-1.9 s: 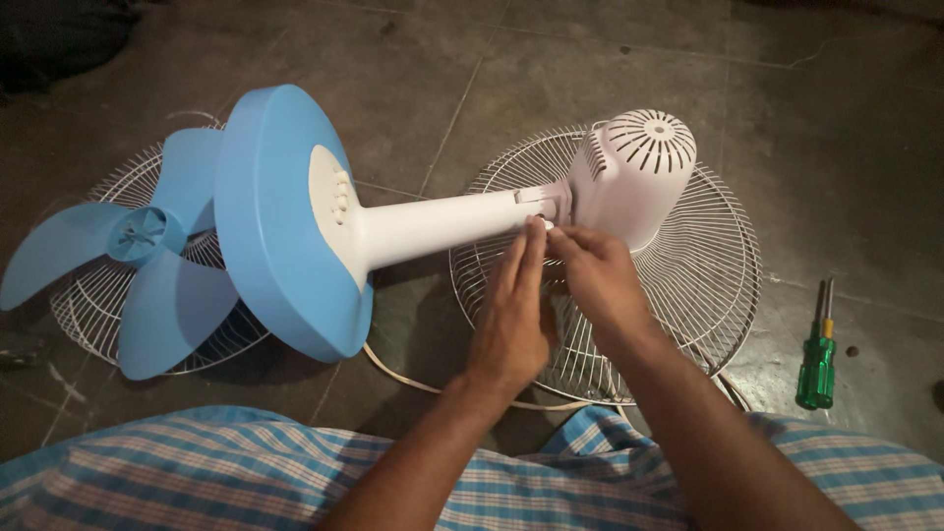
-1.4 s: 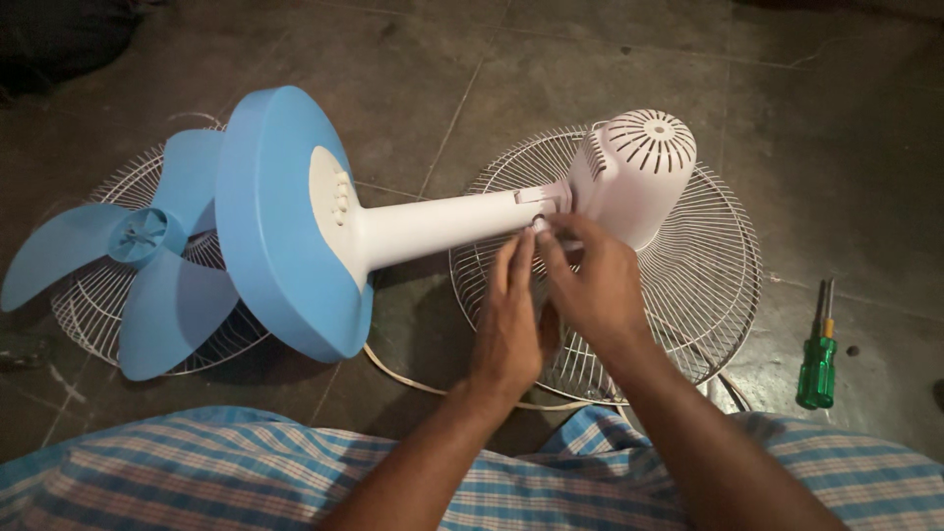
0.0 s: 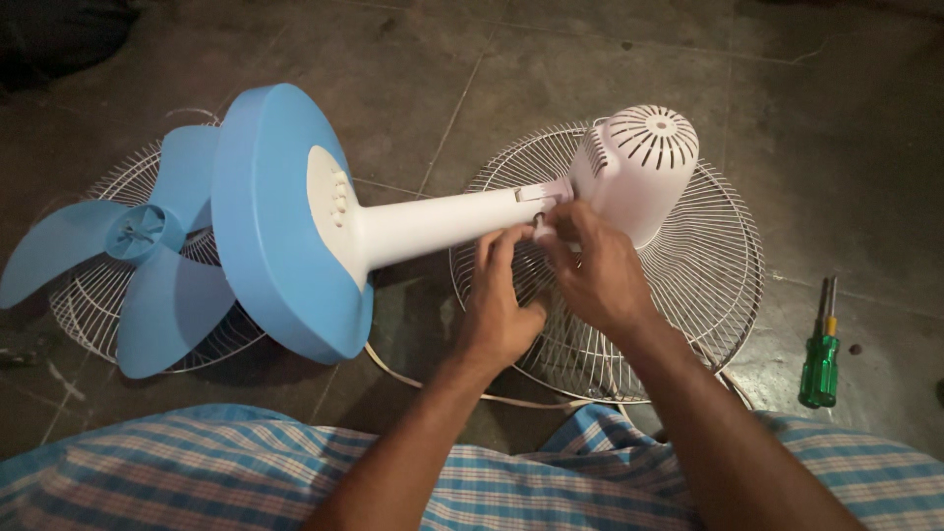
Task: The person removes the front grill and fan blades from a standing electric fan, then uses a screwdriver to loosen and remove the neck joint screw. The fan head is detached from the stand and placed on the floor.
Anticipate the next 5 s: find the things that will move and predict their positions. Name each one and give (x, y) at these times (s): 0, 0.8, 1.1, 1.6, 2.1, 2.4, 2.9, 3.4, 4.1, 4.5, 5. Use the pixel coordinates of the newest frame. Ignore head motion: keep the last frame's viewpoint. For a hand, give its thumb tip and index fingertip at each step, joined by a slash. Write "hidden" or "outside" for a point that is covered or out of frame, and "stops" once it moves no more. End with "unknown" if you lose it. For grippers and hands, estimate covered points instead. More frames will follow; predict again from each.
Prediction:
blue and white electric fan body: (472, 217) (472, 217) (472, 217) (472, 217) (472, 217) (472, 217) (472, 217) (472, 217) (472, 217) (472, 217) (491, 224)
screw with white knob: (543, 232) (535, 260) (533, 261) (599, 301) hidden hidden hidden hidden hidden (894, 386) (894, 386)
left hand: (545, 295)/(525, 225) (543, 291)/(527, 250) (542, 287)/(526, 254) (609, 315)/(604, 291) (851, 358)/(839, 289) (934, 353)/(898, 315) (908, 390)/(883, 351) (909, 405)/(887, 360) outside/(715, 468) (491, 330)/(480, 234) (440, 274)/(425, 193)
right hand: (544, 237)/(553, 219) (537, 266)/(543, 251) (533, 271)/(537, 258) (615, 310)/(618, 299) (844, 318)/(846, 307) (880, 353)/(892, 353) (873, 369)/(886, 373) (867, 351)/(895, 370) (830, 308)/(894, 300) (716, 256)/(787, 208) (602, 228)/(701, 153)

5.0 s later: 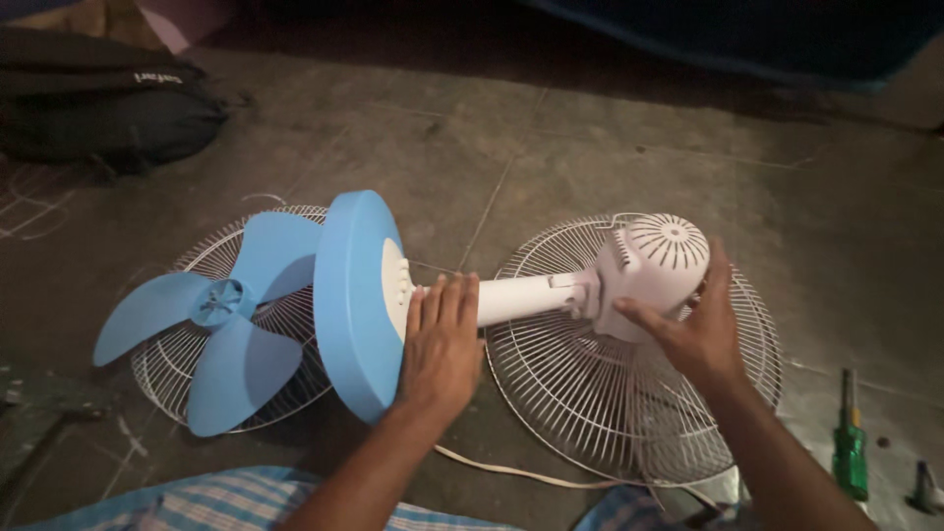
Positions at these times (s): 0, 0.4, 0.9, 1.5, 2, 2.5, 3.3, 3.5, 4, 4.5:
blue and white electric fan body: (519, 298) (509, 301) (482, 293) (465, 300) (460, 308) (460, 299) (463, 290) (462, 285) (478, 258) (481, 208)
left hand: (474, 343)/(465, 273) (458, 325)/(463, 273) (427, 330)/(429, 272) (421, 332)/(418, 266) (553, 386)/(508, 311) (620, 469)/(504, 365) (505, 319)/(436, 321) (434, 268)/(434, 274) (452, 232)/(450, 236) (469, 173)/(465, 183)
right hand: (620, 308)/(707, 245) (611, 315)/(686, 247) (610, 310)/(695, 245) (572, 347)/(682, 272) (600, 365)/(663, 254) (600, 350)/(665, 260) (619, 352)/(645, 264) (604, 342)/(626, 279) (600, 318)/(641, 275) (547, 303)/(624, 276)

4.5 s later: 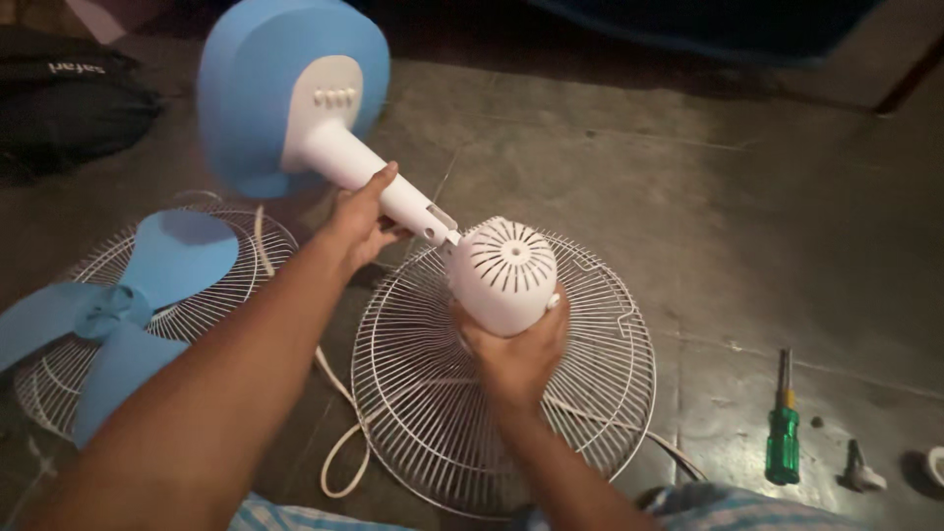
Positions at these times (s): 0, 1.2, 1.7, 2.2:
blue and white electric fan body: (407, 204) (396, 232) stops
left hand: (389, 167)/(392, 177) (529, 284)/(456, 231) (513, 289)/(453, 237) (517, 289)/(452, 235)
right hand: (458, 309)/(542, 275) (540, 313)/(552, 298) (536, 314)/(534, 315) (522, 327)/(539, 317)

